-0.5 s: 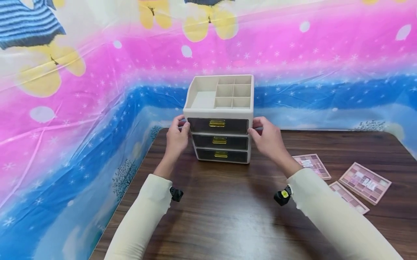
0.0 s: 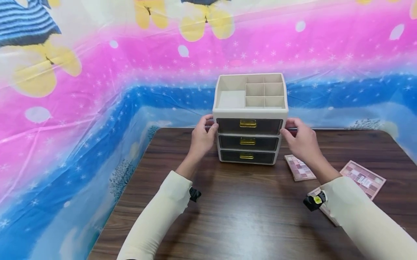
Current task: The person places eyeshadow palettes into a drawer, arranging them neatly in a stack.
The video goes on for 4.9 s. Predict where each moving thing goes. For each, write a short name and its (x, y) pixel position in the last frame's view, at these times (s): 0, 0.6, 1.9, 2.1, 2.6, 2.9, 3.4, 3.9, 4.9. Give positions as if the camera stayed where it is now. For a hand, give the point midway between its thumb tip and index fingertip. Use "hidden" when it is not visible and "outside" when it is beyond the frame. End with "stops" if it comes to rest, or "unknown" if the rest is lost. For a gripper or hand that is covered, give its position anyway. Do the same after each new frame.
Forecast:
cream makeup organizer with drawers: (250, 115) (256, 115) (261, 113) stops
translucent gray drawer with gold handle: (249, 125) (255, 125) (259, 125) (260, 124) (260, 124) (260, 124) (260, 129) (260, 136) (261, 143)
left hand: (211, 120) (217, 120) (221, 120) (221, 120) (221, 111) stops
right hand: (274, 125) (281, 124) (249, 122) (249, 122) (250, 122) (250, 122) (250, 127) (250, 139) (299, 152)

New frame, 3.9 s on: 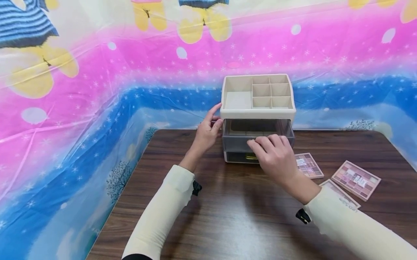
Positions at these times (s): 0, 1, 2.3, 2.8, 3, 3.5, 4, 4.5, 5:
pink eyeshadow palette: (339, 196) (339, 196) (331, 185) (316, 142) (292, 142) (267, 138) stops
right hand: (247, 140) (295, 153) (316, 181) (304, 146) (282, 145) (260, 141) (268, 131) (294, 139) (291, 161)

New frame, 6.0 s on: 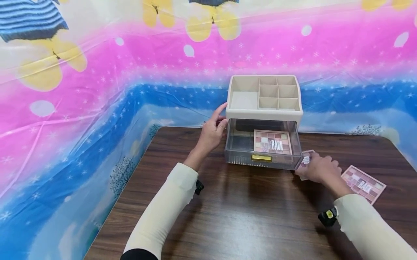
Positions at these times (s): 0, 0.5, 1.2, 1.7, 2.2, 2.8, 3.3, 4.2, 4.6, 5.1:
pink eyeshadow palette: (309, 165) (325, 124) (277, 140) (274, 138) (273, 142) (273, 142) (273, 142) (273, 142) (273, 142) hidden
pink eyeshadow palette: (362, 186) (362, 186) (362, 186) (362, 186) (362, 186) (362, 186) (359, 186) (355, 168) (334, 148) (279, 140)
right hand: (294, 160) (312, 124) (271, 142) (268, 140) (283, 133) (318, 154) (341, 180) (337, 164) (317, 148) (270, 142)

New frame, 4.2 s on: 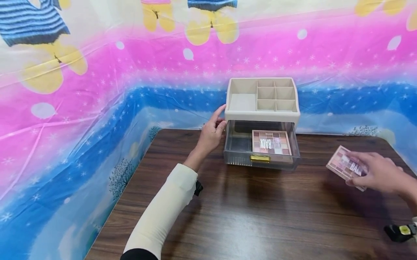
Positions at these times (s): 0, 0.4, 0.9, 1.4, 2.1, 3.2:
translucent gray drawer with gold handle: (261, 146) (261, 146) (261, 146) (261, 146) (260, 146) (260, 132)
pink eyeshadow palette: (351, 168) (329, 147) (277, 140) (272, 143) (270, 142) (267, 125)
right hand: (334, 165) (314, 148) (268, 143) (264, 142) (251, 158) (249, 132)

